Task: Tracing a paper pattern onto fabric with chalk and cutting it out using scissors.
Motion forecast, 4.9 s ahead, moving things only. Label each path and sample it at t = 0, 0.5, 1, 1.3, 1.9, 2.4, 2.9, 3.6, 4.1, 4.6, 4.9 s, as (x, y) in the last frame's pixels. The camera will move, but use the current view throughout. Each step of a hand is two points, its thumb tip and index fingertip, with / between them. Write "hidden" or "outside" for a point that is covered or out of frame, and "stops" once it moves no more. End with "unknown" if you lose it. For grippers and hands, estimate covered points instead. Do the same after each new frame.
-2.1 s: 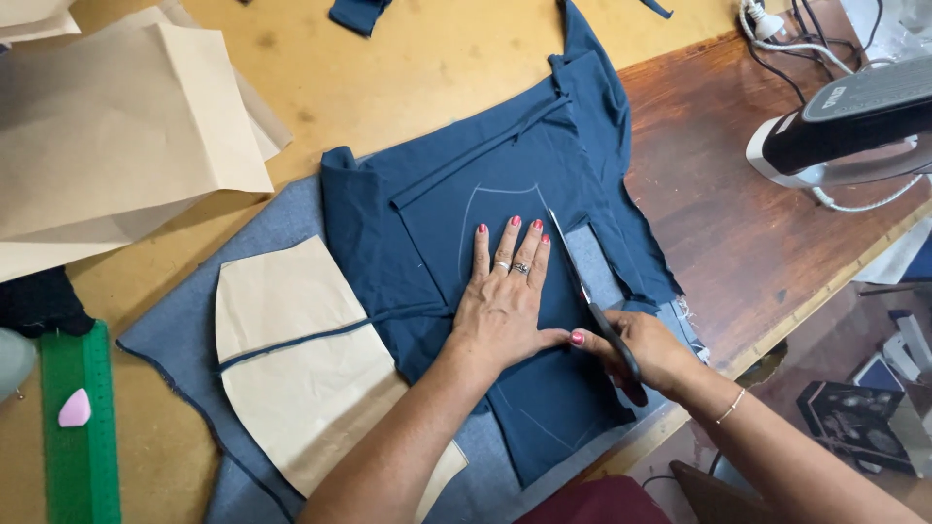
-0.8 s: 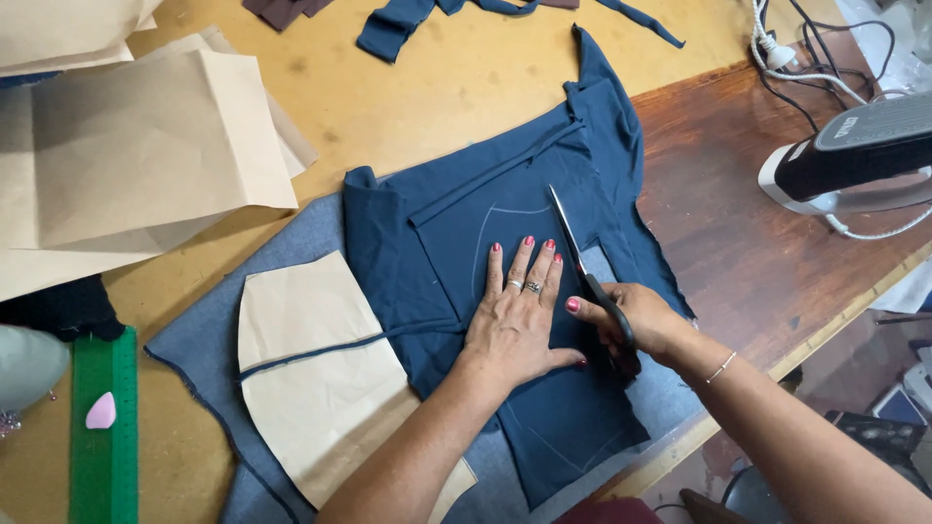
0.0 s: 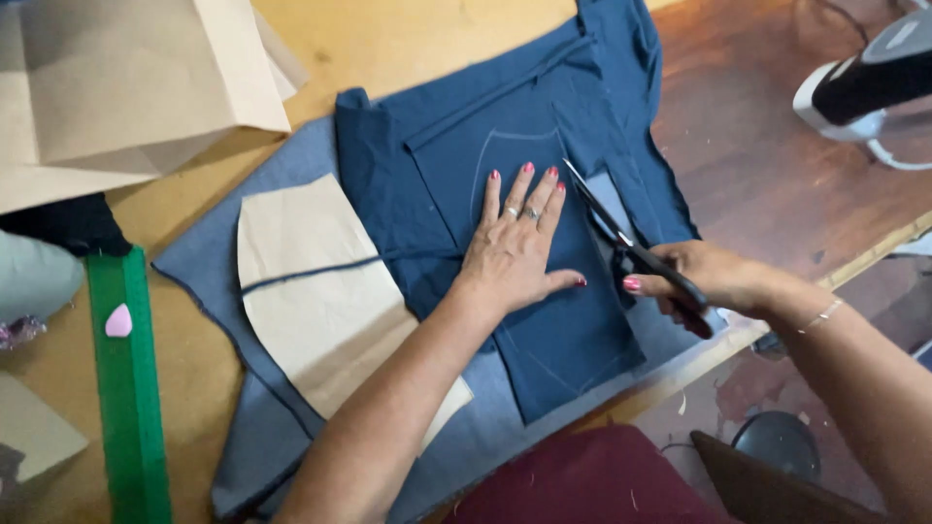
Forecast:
scissors with black and red handles: (638, 253) (719, 398) (765, 352) (733, 285) (727, 314) (702, 339) (695, 322) (665, 326) (645, 337) (711, 346) (713, 397)
small blue fabric scrap: hidden hidden hidden hidden hidden hidden hidden (616, 361) (608, 362) (451, 440) (454, 435)
left hand: (585, 280)/(560, 185) (635, 447)/(648, 385) (620, 449)/(622, 445) (634, 407)/(631, 388) (640, 368)/(654, 373) (637, 367)/(658, 382) (635, 372)/(659, 387) (637, 381)/(659, 394) (640, 382)/(661, 398) (554, 468)/(540, 455) (552, 432)/(559, 439)
right hand: (622, 286)/(653, 286) (718, 447)/(713, 420) (797, 396)/(782, 371) (780, 314)/(746, 293) (770, 342)/(748, 327) (738, 369)/(735, 340) (734, 351)/(732, 327) (716, 349)/(694, 314) (694, 362)/(675, 327) (762, 386)/(740, 347) (730, 441)/(669, 409)

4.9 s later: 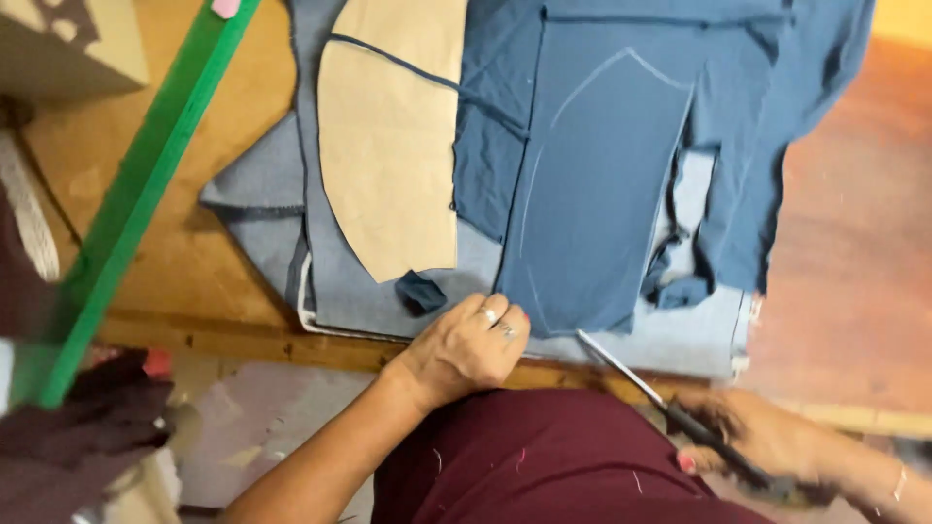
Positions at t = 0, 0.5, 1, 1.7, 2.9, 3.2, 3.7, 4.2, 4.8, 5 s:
scissors with black and red handles: (674, 415) (585, 400) (583, 405) (559, 377) (523, 338) (519, 311) (517, 282) (511, 260) (510, 217) (508, 216)
left hand: (505, 312)/(506, 333) (511, 312)/(494, 319) (513, 306)/(490, 321) (506, 297)/(485, 321) (477, 280)/(460, 308) (491, 305)/(465, 305) (482, 280)/(473, 294) (464, 296)/(452, 307) (453, 289)/(444, 301) (455, 291)/(453, 304)
right hand: (663, 457)/(623, 406) (569, 441)/(570, 409) (561, 448)/(593, 450) (538, 413)/(545, 400) (484, 358)/(513, 381) (485, 328)/(496, 346) (482, 299)/(495, 326) (484, 275)/(496, 308) (489, 220)/(478, 254) (486, 219)/(480, 258)

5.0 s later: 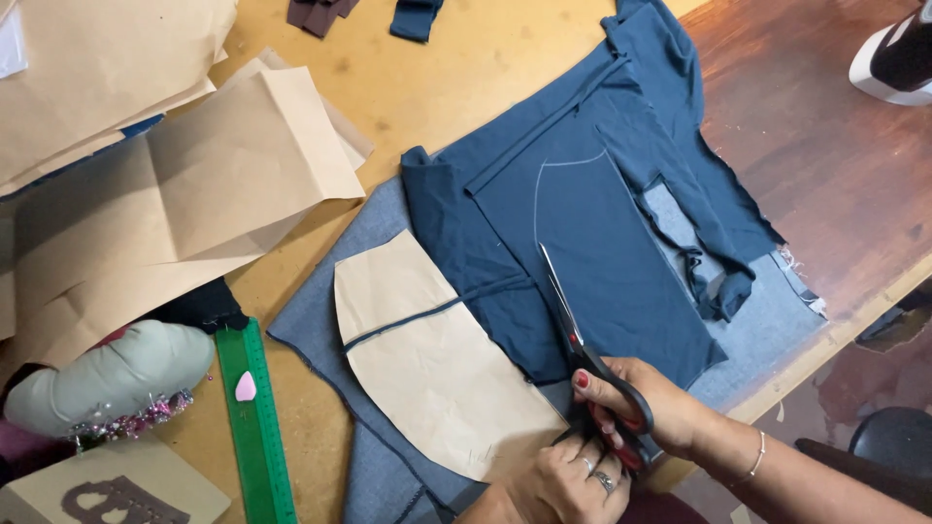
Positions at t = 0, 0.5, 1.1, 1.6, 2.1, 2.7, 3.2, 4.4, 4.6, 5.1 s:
scissors with black and red handles: (581, 354) (570, 337) (543, 309) (532, 297) (527, 277) (522, 247) (614, 332) (677, 116) (662, 114) (661, 120)
left hand: (619, 466)/(619, 470) (619, 466)/(609, 481) (614, 473)/(605, 485) (610, 472)/(599, 484) (621, 459)/(600, 466) (642, 469)/(617, 485) (620, 478)/(611, 487) (633, 188)/(634, 170) (637, 182)/(634, 168) (629, 178)/(629, 171)
right hand: (571, 373)/(589, 402) (563, 349)/(564, 384) (530, 313)/(523, 352) (517, 300)/(516, 337) (517, 263)/(502, 309) (514, 226)/(497, 275) (609, 366)/(630, 401) (723, 130)/(689, 131) (706, 128)/(668, 126) (702, 142)/(697, 116)

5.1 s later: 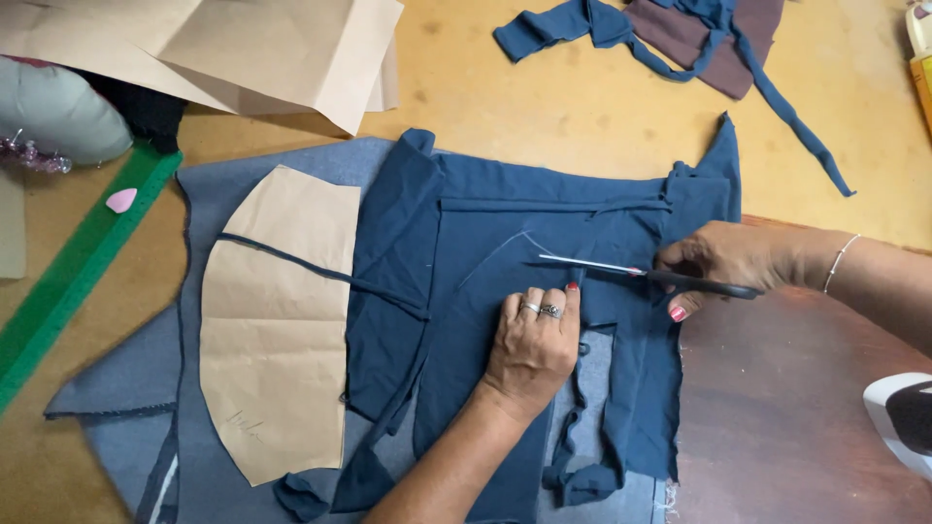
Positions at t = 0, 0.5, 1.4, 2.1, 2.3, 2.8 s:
scissors with black and red handles: (650, 275) (646, 301) (610, 279) (615, 274) (724, 286) (797, 277)
left hand: (566, 292)/(571, 286) (563, 304)/(572, 291) (566, 301)/(573, 290) (586, 332)/(602, 319) (599, 330)/(599, 315) (502, 319)/(479, 288)
right hand: (667, 321)/(683, 298) (649, 350)/(664, 334) (600, 325)/(633, 315) (604, 327)/(628, 296) (706, 341)/(706, 286) (761, 320)/(818, 316)

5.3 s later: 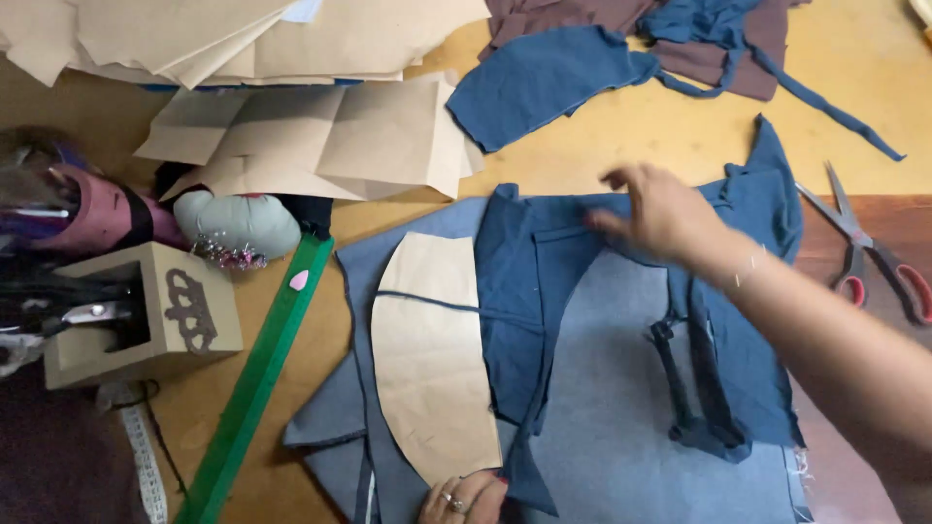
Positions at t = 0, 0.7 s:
large dark blue fabric: (619, 240) (753, 318)
left hand: (505, 497)/(500, 483) (450, 401)/(387, 363)
right hand: (598, 213)/(622, 164) outside

